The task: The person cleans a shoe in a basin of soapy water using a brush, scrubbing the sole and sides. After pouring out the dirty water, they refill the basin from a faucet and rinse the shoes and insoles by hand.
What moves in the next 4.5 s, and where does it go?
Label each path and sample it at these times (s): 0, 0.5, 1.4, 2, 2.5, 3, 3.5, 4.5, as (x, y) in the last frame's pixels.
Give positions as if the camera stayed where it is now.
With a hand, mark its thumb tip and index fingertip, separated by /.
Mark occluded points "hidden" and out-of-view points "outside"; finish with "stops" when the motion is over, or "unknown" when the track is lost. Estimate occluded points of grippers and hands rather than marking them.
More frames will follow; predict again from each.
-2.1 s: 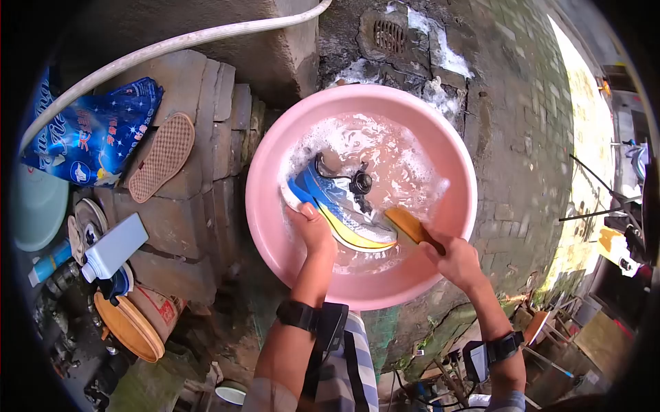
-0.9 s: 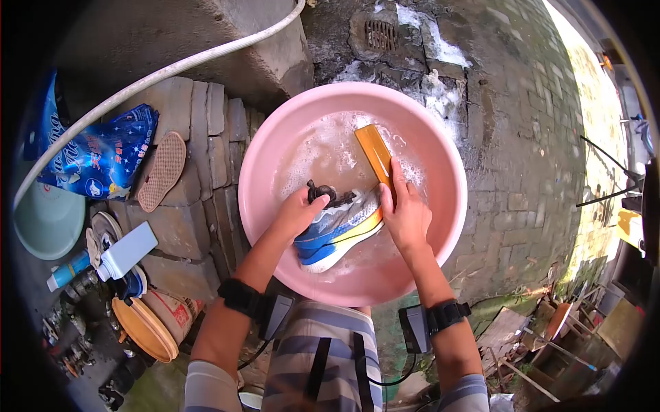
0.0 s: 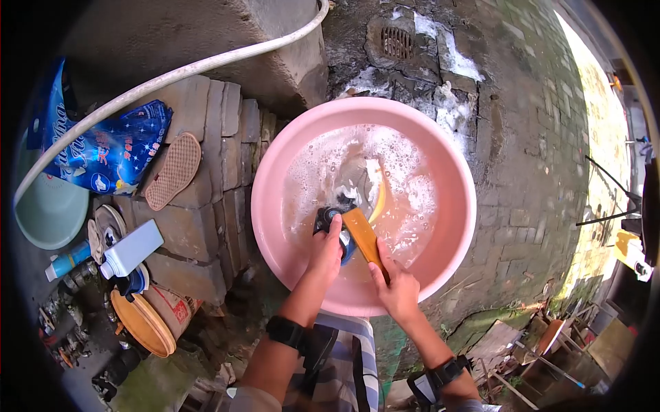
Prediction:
blue and grey sneaker: (356, 206) (347, 196) (332, 205) (343, 217) (349, 223) (351, 226) (362, 236) (341, 229)
wooden scrub brush with green bristles: (363, 238) (353, 221) (343, 158) (366, 190) (359, 163) (350, 175) (387, 191) (365, 218)
left hand: (338, 216)/(344, 219) (340, 222)/(346, 221) (323, 217)/(330, 221) (364, 239)/(353, 226) (365, 239)/(356, 228) (366, 249)/(362, 234) (367, 260)/(367, 246) (334, 234)/(335, 255)
right hand: (372, 267)/(380, 240) (364, 249)/(370, 221) (359, 187)/(363, 159) (378, 221)/(388, 193) (367, 184)/(374, 160) (356, 193)/(360, 170) (388, 198)/(395, 176) (384, 243)/(385, 212)

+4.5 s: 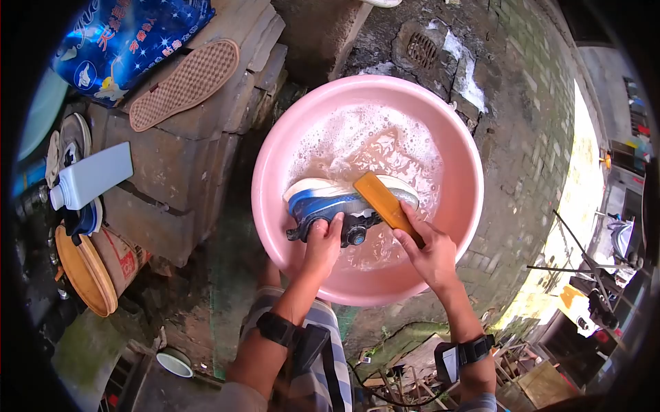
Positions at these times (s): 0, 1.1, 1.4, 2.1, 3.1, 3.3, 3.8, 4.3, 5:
blue and grey sneaker: (349, 209) (351, 201) (347, 207) (340, 219) (352, 211) (360, 206) (386, 222) (363, 215) (362, 219)
wooden scrub brush with green bristles: (385, 204) (396, 206) (425, 214) (343, 203) (334, 154) (376, 171) (385, 158) (399, 203) (352, 159)
left hand: (340, 212)/(335, 235) (339, 201)/(339, 201) (338, 208)/(335, 213) (328, 196)/(328, 190) (337, 192)/(333, 198) (363, 205)/(364, 198) (372, 255)/(385, 241) (373, 283)/(371, 253) (379, 271)/(365, 273)
right hand: (398, 234)/(407, 204) (408, 236)/(417, 206) (436, 241)/(446, 211) (365, 231)/(366, 198) (350, 180)/(354, 150) (392, 207)/(402, 173) (405, 176)/(404, 153) (400, 216)/(406, 195) (355, 172)/(360, 149)

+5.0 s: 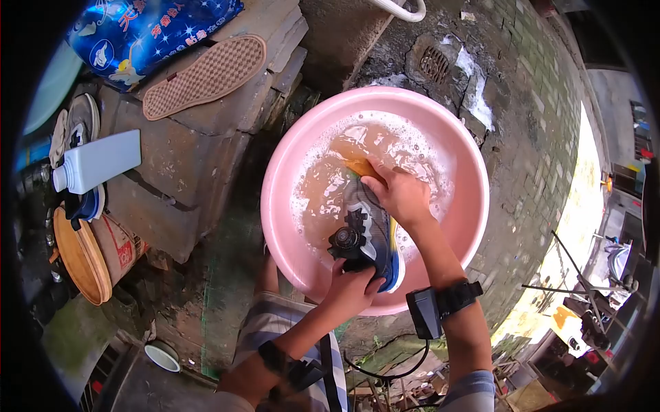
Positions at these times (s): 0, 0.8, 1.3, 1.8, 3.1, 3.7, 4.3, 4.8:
blue and grey sneaker: (369, 229) (356, 202) (352, 203) (365, 198) (366, 203) (365, 205) (378, 190) (361, 203)
wooden scrub brush with green bristles: (365, 169) (388, 162) (390, 220) (399, 190) (389, 215) (393, 231) (394, 209) (386, 222)
left hand: (383, 281)/(369, 283) (357, 263)/(357, 258) (371, 260)/(360, 252) (358, 246)/(375, 215) (319, 222)/(345, 171) (320, 196)/(342, 171) (323, 204)/(339, 170) (318, 204)/(340, 174)
right hand: (367, 182)/(372, 160) (378, 176)/(396, 159) (393, 249)/(410, 225) (377, 234)/(411, 198) (393, 229)/(389, 216) (406, 245)/(406, 220) (398, 221)/(392, 193) (387, 229)/(384, 214)

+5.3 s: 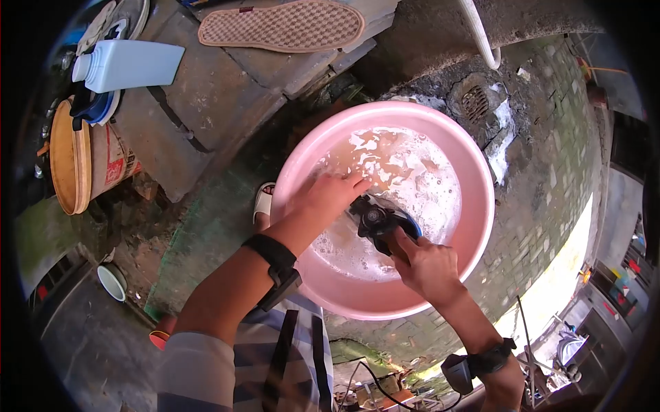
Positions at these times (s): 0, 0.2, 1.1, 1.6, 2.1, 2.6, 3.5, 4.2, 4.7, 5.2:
wooden scrub brush with green bristles: (396, 243) (409, 245) (414, 244) (387, 237) (424, 235) (420, 222) (397, 245) (410, 239) (393, 235) (396, 221)
left hand: (342, 194)/(365, 180) (339, 195)/(364, 180) (342, 195)/(370, 176) (343, 198)/(363, 186) (333, 236)/(352, 197) (349, 266)/(344, 216) (343, 257)/(330, 212) stops
right hand: (400, 260)/(401, 235) (420, 268)/(419, 239) (423, 266)/(420, 238) (385, 245)/(384, 233) (437, 272)/(448, 242) (427, 259)/(434, 234) (412, 280)/(400, 241) (431, 273)/(417, 230) (411, 274)/(397, 227) (407, 266)/(403, 221)

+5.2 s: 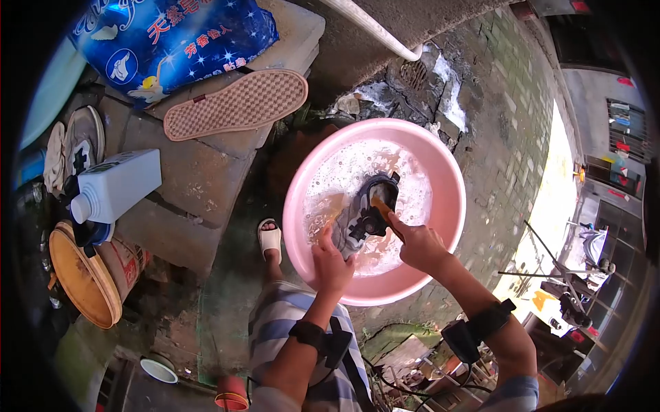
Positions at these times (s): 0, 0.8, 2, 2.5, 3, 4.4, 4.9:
blue and grey sneaker: (362, 214) (367, 212) (367, 215) (371, 195) (364, 193) (411, 207) (364, 234)
wooden scrub brush with green bristles: (386, 213) (399, 218) (407, 197) stops
left hand: (354, 256)/(329, 228) (349, 255)/(329, 227) (360, 254)/(374, 253) (369, 244)/(364, 207) (342, 238)/(341, 217) (379, 232)/(384, 210) (324, 213)/(371, 209)
right hand: (408, 245)/(391, 212) (424, 237)/(400, 215) (395, 223)/(414, 198) (359, 212)/(394, 181) (355, 207)/(389, 186) (402, 242)/(455, 194) (398, 250)/(415, 196)

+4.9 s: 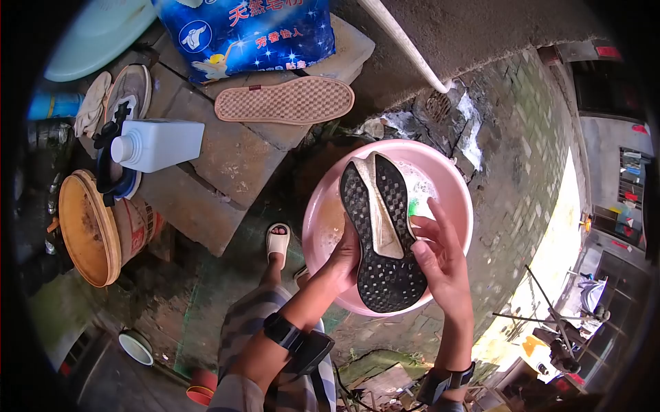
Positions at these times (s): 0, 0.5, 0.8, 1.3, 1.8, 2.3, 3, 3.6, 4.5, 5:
blue and grey sneaker: (382, 235) (361, 244) (357, 248) (364, 256) (362, 249) (389, 213) (365, 249) (364, 248) (363, 245) (362, 242)
wooden scrub brush with green bristles: (415, 212) (400, 222) (390, 225) (396, 223) (432, 229) (405, 273) (409, 214) (385, 203) (399, 269) (386, 207)
left hand: (351, 209)/(390, 216) (335, 237)/(360, 236) (335, 246)/(358, 242) (331, 241)/(356, 232) (323, 229)/(345, 225) (357, 201)/(359, 198) (342, 229)/(343, 228) (344, 229)/(338, 227) (344, 228)/(346, 232) (345, 230)/(339, 227)
right hand: (414, 247)/(433, 204) (391, 248)/(409, 232) (399, 253)/(402, 236) (403, 255)/(410, 236) (430, 270)/(438, 256) (404, 322)/(414, 306) (405, 234)/(414, 220) (386, 225)/(389, 208) (411, 302)/(411, 283) (388, 229)/(390, 211)

